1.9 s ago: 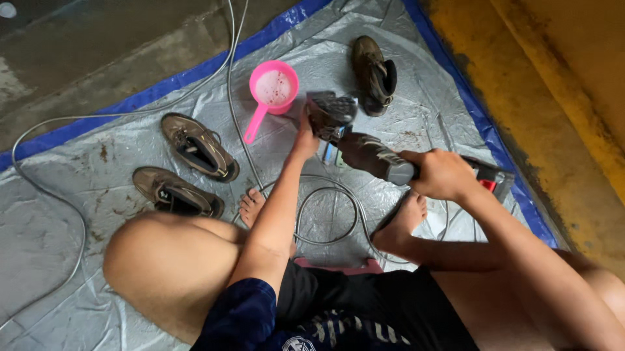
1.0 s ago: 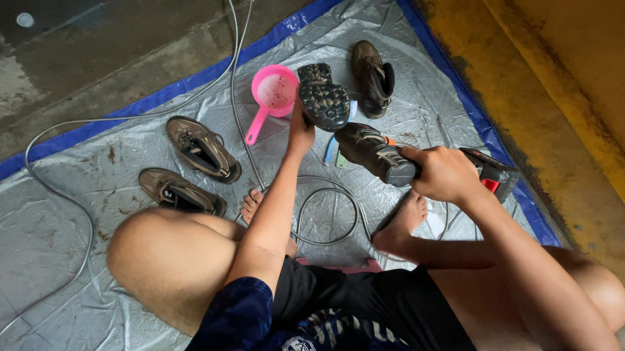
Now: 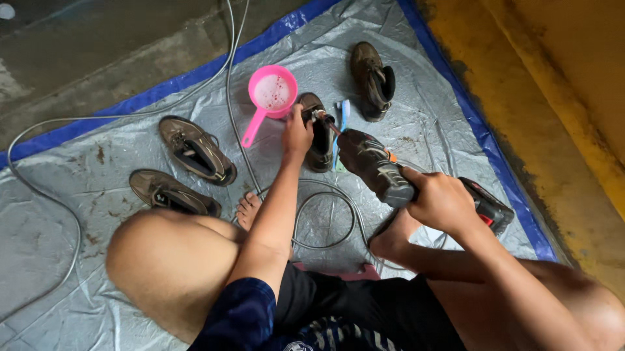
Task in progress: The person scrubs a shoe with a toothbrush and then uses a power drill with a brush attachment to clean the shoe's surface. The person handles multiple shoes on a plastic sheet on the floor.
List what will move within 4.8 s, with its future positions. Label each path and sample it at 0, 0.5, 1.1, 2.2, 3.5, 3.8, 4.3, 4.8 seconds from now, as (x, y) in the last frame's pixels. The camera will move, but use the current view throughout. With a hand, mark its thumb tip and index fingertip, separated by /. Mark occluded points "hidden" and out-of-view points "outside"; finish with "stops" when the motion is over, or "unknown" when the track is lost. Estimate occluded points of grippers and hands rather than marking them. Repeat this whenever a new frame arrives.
brown lace-up shoe: (316, 132) (315, 126) (315, 125) (317, 125) (316, 127) (315, 125) (321, 107) (328, 113)
black cordless drill-style power washer: (410, 183) (374, 180) (375, 183) (374, 184) (375, 183) (376, 183) (380, 173) (387, 171)
left hand: (310, 121)/(302, 108) (318, 135)/(316, 117) (322, 144)/(316, 119) (322, 144)/(316, 119) (316, 131)/(315, 121) (319, 131)/(313, 132) (313, 119)/(313, 122) (313, 139)/(310, 120)
right hand: (415, 207)/(402, 175) (372, 190)/(363, 178) (369, 191)/(364, 179) (369, 190)/(363, 180) (371, 190)/(363, 178) (371, 190)/(363, 179) (380, 193)/(373, 173) (387, 187)/(380, 168)

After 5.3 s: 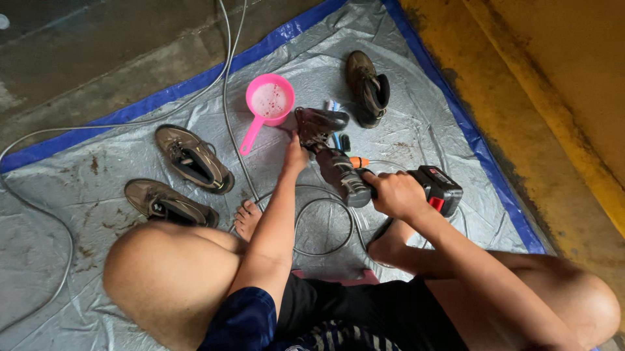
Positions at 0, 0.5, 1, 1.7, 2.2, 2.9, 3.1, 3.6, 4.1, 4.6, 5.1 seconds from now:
brown lace-up shoe: (318, 126) (318, 95) (320, 86) (322, 105) (322, 106) (320, 105) (324, 105) (313, 125) (318, 122) (322, 137) (317, 129)
black cordless drill-style power washer: (378, 182) (392, 177) (396, 174) (404, 183) (429, 194) (448, 194) (462, 198) (426, 174) (429, 177) (434, 180) (435, 182)
left hand: (302, 147)/(297, 129) (305, 122)/(292, 101) (304, 113)/(291, 93) (323, 124)/(308, 116) (327, 120)/(312, 113) (323, 119)/(321, 127) (307, 122)/(311, 126) (324, 134)/(310, 130) (332, 159)/(325, 124) (322, 186)/(329, 159) (325, 175)/(318, 142)
right hand: (377, 197)/(365, 180) (397, 198)/(386, 177) (403, 196)/(392, 174) (404, 203)/(394, 178) (434, 218)/(420, 188) (451, 210)/(438, 191) (472, 216)/(465, 209) (427, 189)/(421, 172) (430, 194)/(424, 170) (433, 191)/(427, 176) (432, 195)/(424, 169)

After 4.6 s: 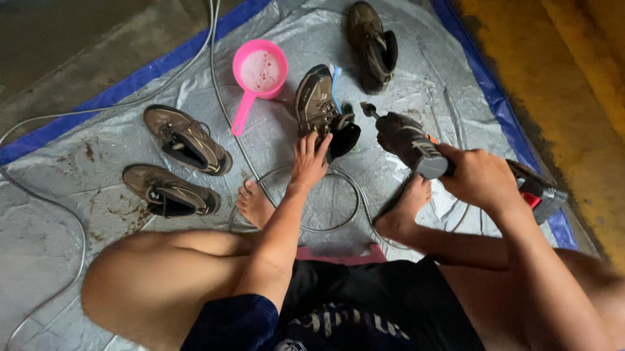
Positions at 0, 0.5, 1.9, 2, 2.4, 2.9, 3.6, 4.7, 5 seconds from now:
brown lace-up shoe: (322, 109) (314, 102) (320, 101) (318, 103) (319, 102) (316, 106) (318, 93) (316, 96) (318, 108)
black cordless drill-style power washer: (444, 161) (446, 163) (483, 120) (479, 122) (475, 113) (477, 104) (477, 103) (496, 97) (494, 106)
left hand: (324, 163)/(330, 135) (326, 152)/(316, 117) (309, 111)/(323, 96) (307, 111)/(319, 104) (310, 111)/(316, 101) (315, 77)/(323, 78) (331, 102)/(312, 89) (304, 110)/(294, 99) (299, 115)/(291, 103)
right hand: (443, 174)/(437, 156) (442, 178)/(433, 148) (461, 147)/(463, 120) (458, 150)/(471, 129) (456, 141)/(466, 121) (455, 133)/(474, 118) (454, 129)/(467, 109) (470, 124)/(502, 118) (474, 132)/(505, 124)

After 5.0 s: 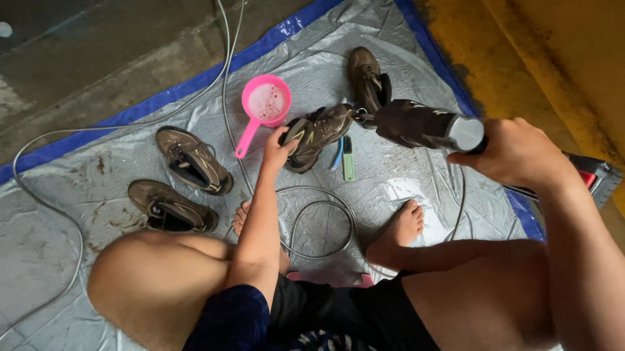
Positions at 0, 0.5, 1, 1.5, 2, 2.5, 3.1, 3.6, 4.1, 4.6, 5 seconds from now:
black cordless drill-style power washer: (467, 139) (467, 142) (469, 141) (460, 149) (463, 144) (456, 150) (450, 159) (406, 175) (376, 174) (385, 174) (384, 174)
left hand: (298, 141)/(291, 130) (292, 137)/(278, 128) (292, 137)/(278, 126) (291, 136)/(274, 126) (291, 136)/(275, 125) (280, 133)/(273, 124) (284, 131)/(281, 124) (288, 126)/(277, 122) stops
right hand: (449, 161)/(478, 156) (453, 168)/(469, 153) (455, 169)/(479, 160) (444, 175)/(461, 165) (444, 170)/(462, 158) (435, 179)/(443, 163) (432, 184)/(452, 176) (390, 194)/(387, 170) (361, 189)/(355, 168) (370, 189)/(368, 168) (375, 191)/(368, 167)

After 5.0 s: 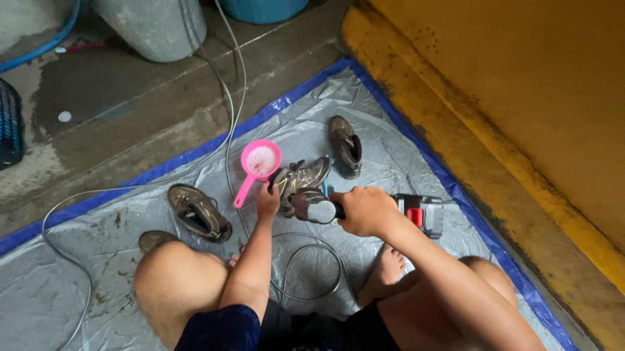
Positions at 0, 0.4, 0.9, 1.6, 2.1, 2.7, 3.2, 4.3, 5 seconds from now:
brown lace-up shoe: (300, 179) (299, 182) (300, 182) (300, 184) (306, 185) (304, 191) (298, 208) (308, 206) (308, 205)
black cordless drill-style power washer: (347, 209) (366, 204) (374, 210) (382, 198) (395, 188) (386, 188) (361, 201) (392, 205) (424, 200)
left hand: (276, 178)/(269, 176) (276, 185)/(269, 178) (282, 191)/(269, 179) (277, 184)/(277, 188) (302, 191)/(293, 188) (293, 196)/(273, 191) (275, 194)/(275, 201) (303, 209)/(283, 206) (298, 206)/(288, 207)
right hand: (339, 221)/(335, 204) (357, 218)/(358, 204) (358, 224)/(366, 212) (369, 215)/(374, 191) (381, 201)/(390, 183) (374, 205)/(394, 197) (350, 219)/(357, 199) (375, 222)/(388, 209) (414, 219)/(434, 209)

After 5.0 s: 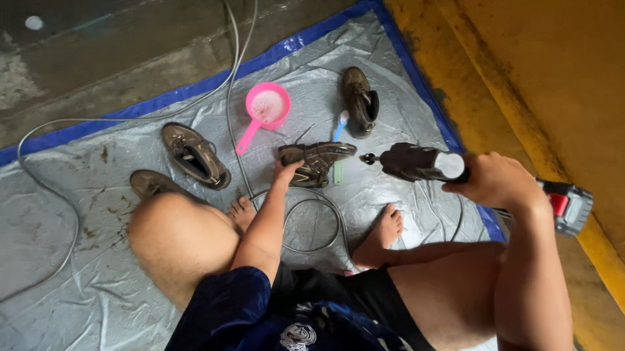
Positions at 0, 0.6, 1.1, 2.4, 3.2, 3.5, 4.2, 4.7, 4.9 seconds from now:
brown lace-up shoe: (314, 161) (314, 161) (295, 135) (304, 136) (309, 134) stops
black cordless drill-style power washer: (457, 171) (418, 166) (417, 158) (416, 156) (408, 149) (409, 156) (409, 143) (370, 156) (374, 170)
left hand: (304, 161)/(292, 161) (319, 152)/(298, 143) (306, 138)/(280, 114) (302, 157)/(284, 125) (297, 157)/(290, 127) (297, 157)/(290, 127) (297, 154)/(289, 127) (300, 156)/(291, 132) (299, 158)/(286, 130)
right hand: (443, 190)/(464, 181) (400, 185)/(418, 172) (396, 180)/(407, 157) (399, 175)/(412, 155) (388, 160)/(405, 149) (391, 173)/(403, 158) (398, 159)/(410, 130) (367, 166)/(369, 148) (371, 186)/(371, 167)

